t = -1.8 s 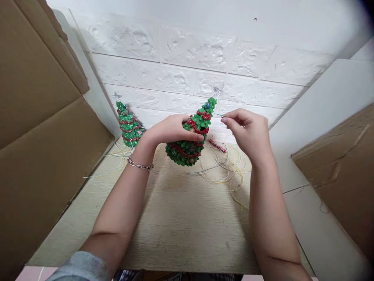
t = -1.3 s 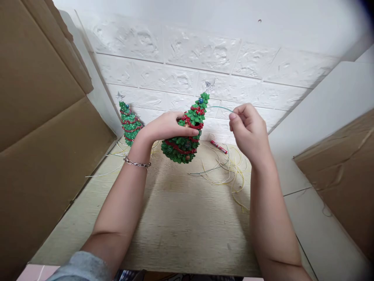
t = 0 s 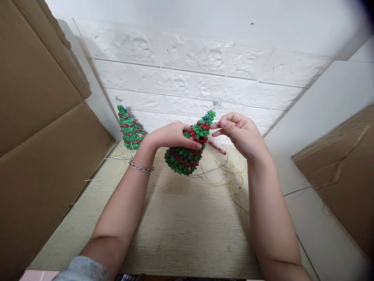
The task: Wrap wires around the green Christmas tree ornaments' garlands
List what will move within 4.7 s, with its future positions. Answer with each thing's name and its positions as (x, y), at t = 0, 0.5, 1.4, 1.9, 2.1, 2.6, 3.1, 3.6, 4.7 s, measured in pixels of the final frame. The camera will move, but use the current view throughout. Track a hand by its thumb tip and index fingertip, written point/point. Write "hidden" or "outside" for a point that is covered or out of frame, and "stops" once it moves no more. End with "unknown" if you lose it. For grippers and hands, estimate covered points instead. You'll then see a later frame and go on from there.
green Christmas tree ornament with red garland: (189, 146) (192, 153) (215, 138) (193, 125) (179, 117) (177, 137) (187, 154) (185, 155) (170, 151)
thin green wire: (206, 173) (206, 173) (206, 173) (206, 173) (194, 175) (215, 163) (219, 166) (220, 162) (234, 152)
left hand: (199, 147)/(196, 142) (200, 154)/(198, 151) (224, 154)/(222, 124) (205, 133)/(195, 114) (192, 124)/(181, 107) (187, 140)/(187, 127) (195, 163)/(206, 151) (191, 163)/(205, 149) (172, 155)/(186, 143)
right hand: (219, 120)/(220, 125) (219, 121)/(208, 123) (227, 110)/(224, 120) (205, 147)/(205, 142) (198, 170)/(194, 171) (202, 153)/(200, 156) (206, 145)/(202, 150) (210, 127)/(205, 127) (260, 106)/(266, 106)

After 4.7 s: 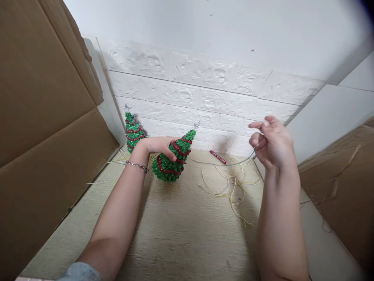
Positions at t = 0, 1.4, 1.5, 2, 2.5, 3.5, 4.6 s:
green Christmas tree ornament with red garland: (174, 158) (196, 146) (196, 146) (195, 149) (196, 148) (196, 148) (194, 143)
thin green wire: (237, 163) (224, 174) (224, 175) (225, 177) (224, 178) (219, 172) (216, 126)
left hand: (176, 162)/(189, 151) (203, 159)/(206, 137) (202, 158)/(206, 137) (202, 161)/(206, 139) (202, 160)/(206, 140) (200, 157)/(205, 137) (201, 151)/(201, 131)
right hand: (262, 121)/(267, 121) (221, 139)/(221, 129) (221, 140)/(221, 129) (222, 140)/(223, 129) (221, 140)/(224, 136) (215, 140)/(215, 129) (221, 128)/(221, 132)

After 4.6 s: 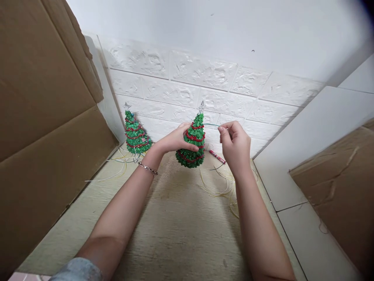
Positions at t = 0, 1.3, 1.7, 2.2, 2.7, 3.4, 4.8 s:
green Christmas tree ornament with red garland: (193, 143) (192, 146) (192, 148) (195, 152) (193, 150) (189, 148) (193, 171)
thin green wire: (215, 126) (218, 135) (216, 136) (220, 135) (214, 130) (207, 131) (160, 218)
left hand: (200, 151)/(201, 131) (198, 155)/(201, 136) (198, 156)/(202, 137) (201, 160)/(206, 139) (200, 158)/(206, 137) (195, 155)/(201, 135) (183, 167)/(213, 158)
right hand: (220, 128)/(220, 132) (220, 140)/(220, 144) (214, 138)/(210, 135) (220, 138)/(216, 136) (215, 127)/(215, 132) (216, 125)/(208, 128) (212, 132)/(202, 130)

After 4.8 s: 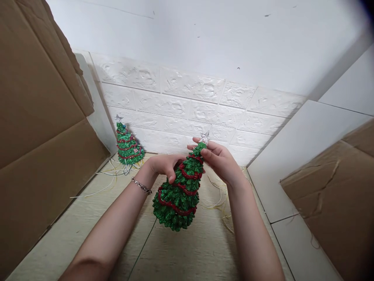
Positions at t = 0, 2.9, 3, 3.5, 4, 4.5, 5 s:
green Christmas tree ornament with red garland: (182, 188) (160, 135) (162, 135) (170, 144) (178, 163) (176, 164) (175, 168)
thin green wire: (145, 244) (154, 173) (155, 175) (160, 185) (149, 190) (148, 189) hidden
thin yellow wire: (214, 205) (214, 205) (214, 205) (210, 171) (201, 186) stops
left hand: (171, 186)/(204, 172) (169, 133)/(164, 124) (170, 135)/(165, 126) (173, 140)/(177, 135) (179, 161)/(196, 148) (178, 162)/(195, 147) (175, 167)/(196, 155)
right hand: (200, 149)/(191, 145) (200, 156)/(202, 159) (194, 177)/(199, 182) (210, 149)/(210, 153) (195, 155)/(202, 151) (209, 150)/(215, 145) (191, 156)/(195, 154)

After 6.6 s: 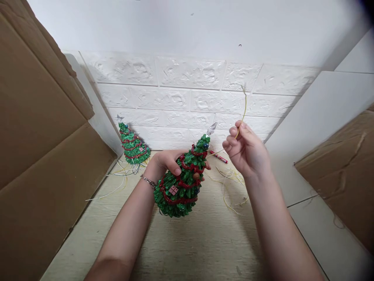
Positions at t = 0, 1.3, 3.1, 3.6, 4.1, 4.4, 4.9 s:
green Christmas tree ornament with red garland: (183, 178) (190, 144) (207, 142) (198, 148) (198, 145) (189, 138) (196, 139)
thin green wire: hidden (171, 179) (201, 193) (206, 212) (203, 201) (197, 183) (207, 182)
thin yellow wire: (240, 129) (224, 186) (223, 191) (222, 191) (221, 192) (216, 185) (221, 196)
left hand: (178, 178)/(207, 167) (202, 143)/(196, 135) (198, 130)/(196, 133) (194, 134)/(207, 135) (194, 128)/(202, 131) (192, 125)/(192, 124) (185, 116)/(198, 122)
right hand: (239, 119)/(237, 126) (213, 141)/(213, 147) (220, 140)/(218, 141) unknown

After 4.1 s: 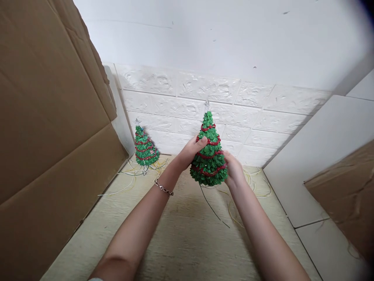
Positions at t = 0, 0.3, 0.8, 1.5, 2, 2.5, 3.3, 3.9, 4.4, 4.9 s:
green Christmas tree ornament with red garland: (209, 152) (202, 145) (207, 147) (216, 150) (213, 148) (207, 144) (209, 148) (208, 144) (212, 143) (204, 141)
thin green wire: (212, 208) (206, 189) (216, 190) hidden hidden hidden hidden hidden hidden hidden
thin yellow wire: (229, 201) (227, 192) (230, 205) (229, 201) (229, 201) (228, 197) (229, 198) (229, 196) stops
left hand: (209, 136)/(214, 139) (207, 134)/(205, 132) (200, 124)/(211, 131) (221, 145)/(219, 136) (223, 152)/(214, 139) (213, 153)/(206, 137) (220, 154)/(213, 139) (220, 153)/(210, 133) (222, 154)/(212, 133) (216, 144)/(205, 133)
right hand: (225, 146)/(224, 150) (235, 145)/(232, 147) (229, 146)/(227, 148) (222, 148)/(218, 147) (221, 150)/(218, 151) (224, 147)/(221, 149) (222, 149)/(218, 151) (221, 151)/(213, 148) (219, 151)/(226, 134) (227, 147)/(225, 147)

